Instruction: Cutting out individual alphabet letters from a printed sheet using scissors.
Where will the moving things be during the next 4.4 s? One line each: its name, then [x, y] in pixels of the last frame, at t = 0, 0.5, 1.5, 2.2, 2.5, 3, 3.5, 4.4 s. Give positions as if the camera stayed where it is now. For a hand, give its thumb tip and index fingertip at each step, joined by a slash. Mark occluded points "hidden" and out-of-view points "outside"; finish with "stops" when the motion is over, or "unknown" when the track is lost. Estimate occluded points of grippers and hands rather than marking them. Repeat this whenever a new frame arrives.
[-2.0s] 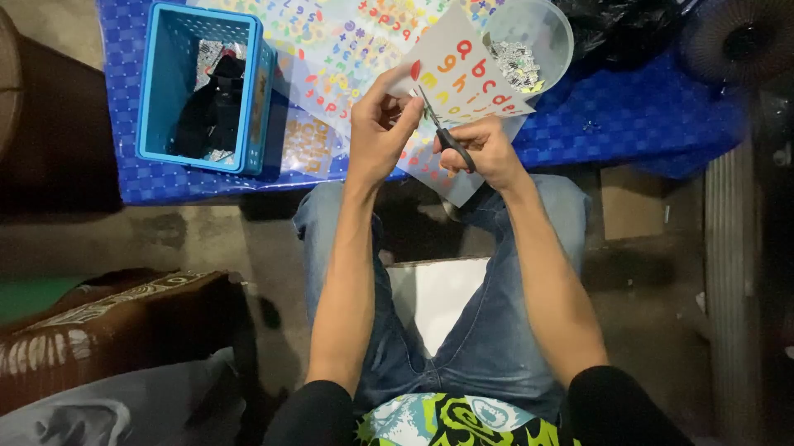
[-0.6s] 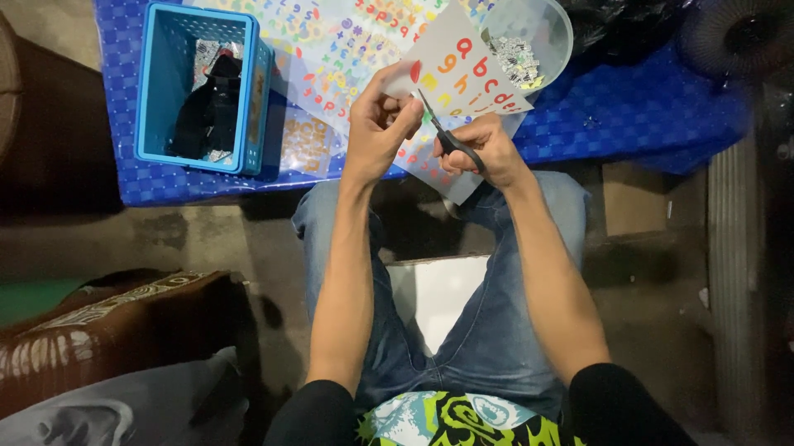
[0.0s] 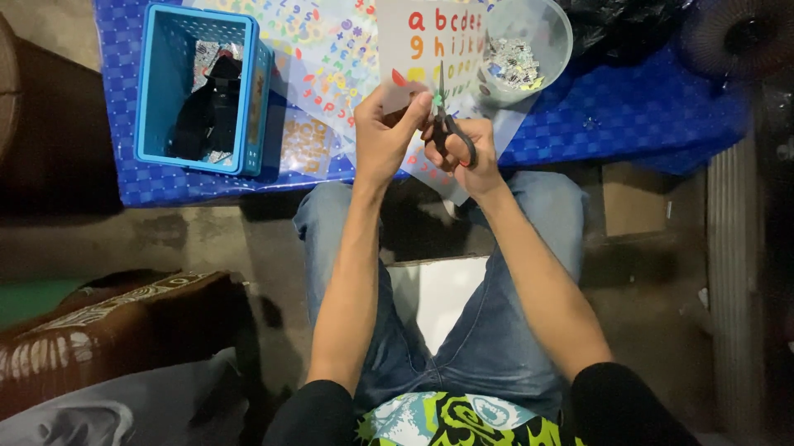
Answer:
black-handled scissors: [444, 120] [442, 120] [440, 118] [442, 128] [447, 136] [451, 140] [447, 124] [447, 125]
small translucent alphabet sheet: [432, 52] [439, 59] [426, 56] [433, 65] [438, 78] [456, 95] [470, 73] [463, 84]
left hand: [427, 94]/[427, 99] [423, 95]/[420, 116] [423, 95]/[421, 108] [425, 103]/[415, 120] [428, 117]/[415, 131] [432, 121]/[420, 129] [429, 98]/[428, 91] [425, 92]/[425, 109]
right hand: [451, 138]/[426, 143] [444, 137]/[427, 144] [445, 137]/[427, 144] [438, 141]/[438, 160] [441, 154]/[450, 167] [445, 163]/[461, 172] [427, 145]/[433, 138] [434, 144]/[440, 155]

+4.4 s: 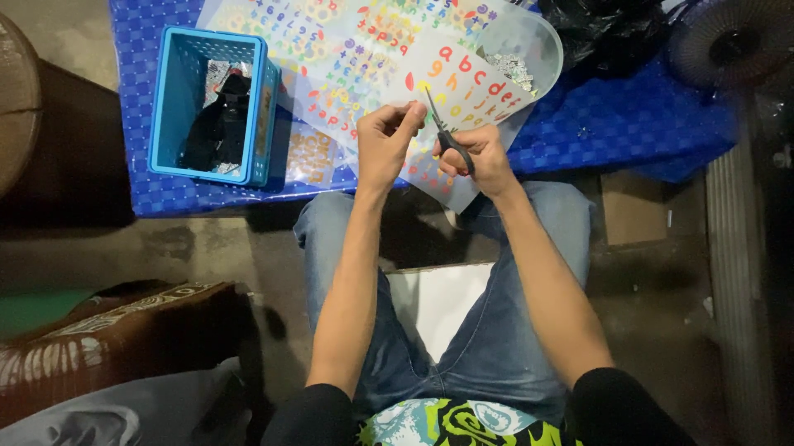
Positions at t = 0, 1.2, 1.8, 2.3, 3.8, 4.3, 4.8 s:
small translucent alphabet sheet: [459, 95] [457, 86] [461, 110] [466, 106] [456, 122] stops
right hand: [433, 152]/[438, 163] [429, 145]/[444, 158] [444, 160]/[451, 165] [435, 154]/[442, 157] [444, 163]/[452, 164] [443, 163]/[448, 164] [439, 158]/[452, 168]

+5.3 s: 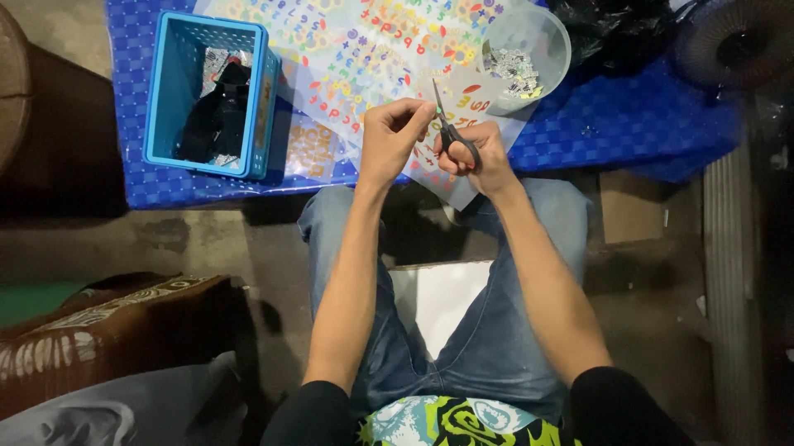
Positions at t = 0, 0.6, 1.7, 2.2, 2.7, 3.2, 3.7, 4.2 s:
small translucent alphabet sheet: [464, 114] [465, 100] [456, 97] [461, 106] [463, 105] [463, 106] [465, 113] [462, 113]
left hand: [433, 105]/[438, 114] [424, 95]/[427, 101] [426, 108]/[430, 110] [420, 108]/[426, 111] [422, 104]/[429, 113] [422, 103]/[426, 114] [428, 107]/[428, 120] [428, 101]/[433, 109]
right hand: [439, 146]/[450, 164] [430, 144]/[432, 155] [433, 147]/[438, 160] [429, 150]/[439, 162] [428, 149]/[445, 167] [434, 155]/[440, 161] [439, 155]/[446, 160] [436, 148]/[441, 156]

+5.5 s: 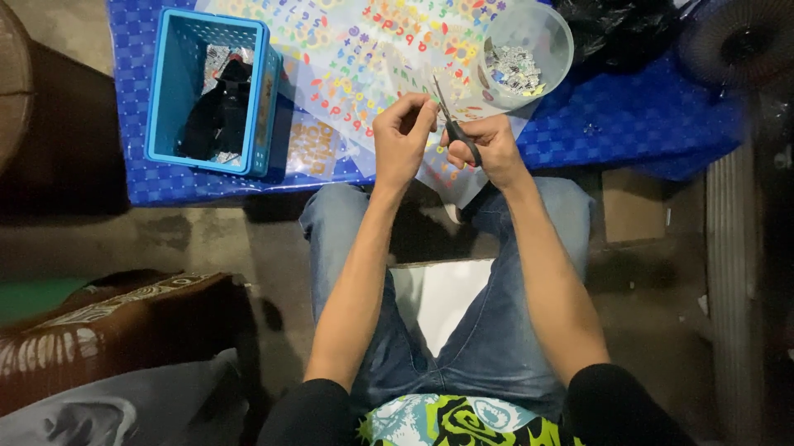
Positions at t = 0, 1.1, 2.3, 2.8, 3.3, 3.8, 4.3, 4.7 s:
black-handled scissors: [452, 126] [458, 132] [460, 132] [447, 124] [456, 111] [477, 96] [484, 90] [566, 46]
tiny green cut-out letter: hidden hidden hidden hidden [428, 90] [447, 104] [465, 95] [536, 87]
left hand: [432, 102]/[440, 108] [434, 110]/[441, 119] [434, 114]/[440, 126] [429, 101]/[436, 113] [425, 95]/[433, 99] [443, 105]/[448, 116] [454, 105]/[456, 118] [413, 94]/[429, 104]
right hand: [436, 146]/[443, 156] [450, 152]/[465, 163] [452, 152]/[468, 159] [435, 138]/[457, 157] [459, 91]/[443, 122] [454, 101]/[462, 85] [462, 95]/[470, 77] [544, 60]/[539, 62]

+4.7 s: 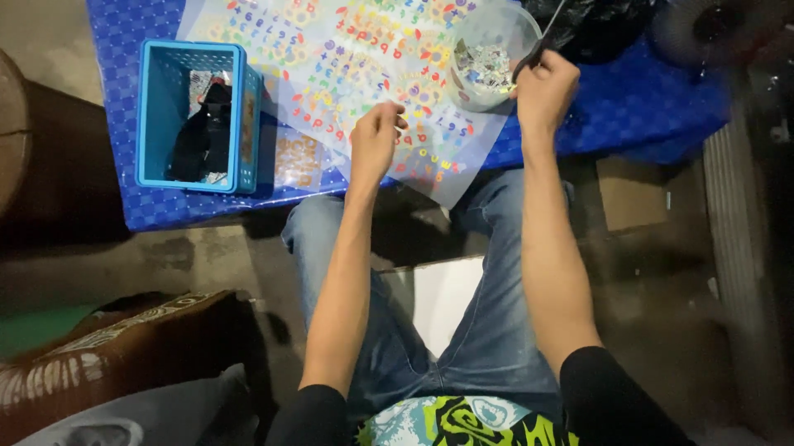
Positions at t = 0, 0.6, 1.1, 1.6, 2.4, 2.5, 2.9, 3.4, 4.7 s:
black-handled scissors: [537, 47] [514, 54] [446, 85] [490, 77] [473, 76] [488, 82] [502, 90] [497, 79] [406, 129]
small translucent alphabet sheet: [399, 104] [394, 99] [395, 80] [409, 93] [414, 112] [409, 109] [435, 82] [421, 59] [360, 50]
left hand: [389, 105]/[408, 113] [400, 129]/[397, 129] [402, 104]/[398, 93] [401, 102]/[403, 97] [383, 103]/[348, 49] [365, 85]/[331, 62] [403, 106]/[408, 111] [402, 100]/[394, 95] [369, 81]/[362, 88]
right hand: [517, 62]/[512, 64] [490, 69]/[488, 51] [429, 112]/[449, 73] [468, 81]/[493, 65] [437, 89]/[464, 65] [448, 76]/[483, 64] [471, 72]/[507, 71] [461, 70]/[495, 68] [401, 157]/[407, 125]

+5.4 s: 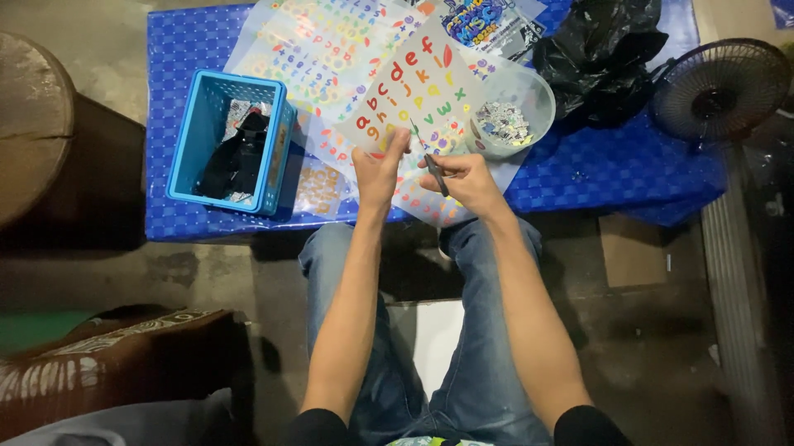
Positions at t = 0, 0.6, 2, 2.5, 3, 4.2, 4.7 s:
small translucent alphabet sheet: [413, 99] [411, 100] [403, 109] [398, 113] [398, 112] [398, 106] [399, 105]
left hand: [409, 129]/[405, 139] [406, 129]/[402, 141] [410, 139]/[400, 139] [408, 152]/[394, 152] [415, 145]/[397, 140] [412, 139]/[389, 127] [415, 142]/[389, 127]
right hand: [416, 180]/[419, 158] [415, 181]/[416, 163] [413, 184]/[427, 207] [408, 183]/[424, 207] [413, 174]/[416, 204] [416, 171]/[421, 199] [415, 174]/[413, 187]

